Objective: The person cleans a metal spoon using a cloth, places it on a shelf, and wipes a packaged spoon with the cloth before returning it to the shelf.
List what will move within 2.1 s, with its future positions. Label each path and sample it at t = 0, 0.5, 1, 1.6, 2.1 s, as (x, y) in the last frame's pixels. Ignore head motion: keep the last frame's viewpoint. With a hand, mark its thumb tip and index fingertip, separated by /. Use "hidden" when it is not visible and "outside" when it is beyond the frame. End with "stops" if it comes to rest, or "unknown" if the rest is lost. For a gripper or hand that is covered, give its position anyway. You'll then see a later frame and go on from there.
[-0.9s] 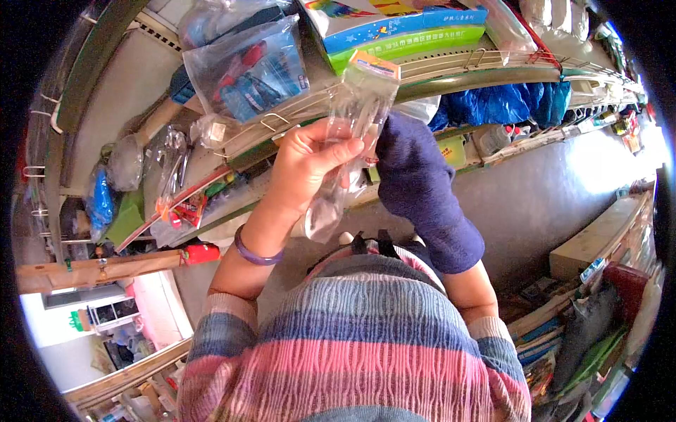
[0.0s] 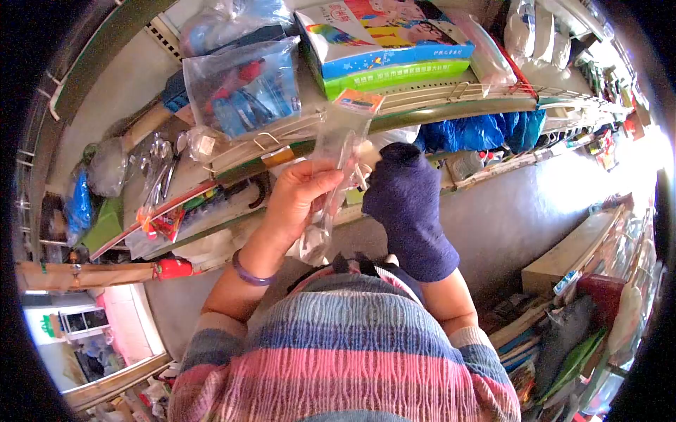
spoon in clear packet with orange label: (335, 174) (292, 187) (262, 175) (263, 145) (114, 174)
dark blue cloth: (410, 209) (423, 74) (430, 89) (349, 212) (394, 216)
left hand: (337, 176)/(346, 167) (298, 196)/(306, 192) (266, 180)/(273, 172) (273, 153)/(275, 149) (116, 168)/(114, 169)
right hand: (380, 170)/(385, 162) (393, 37)/(397, 29) (398, 56)/(401, 46) (314, 208)/(303, 186) (362, 201)/(369, 184)

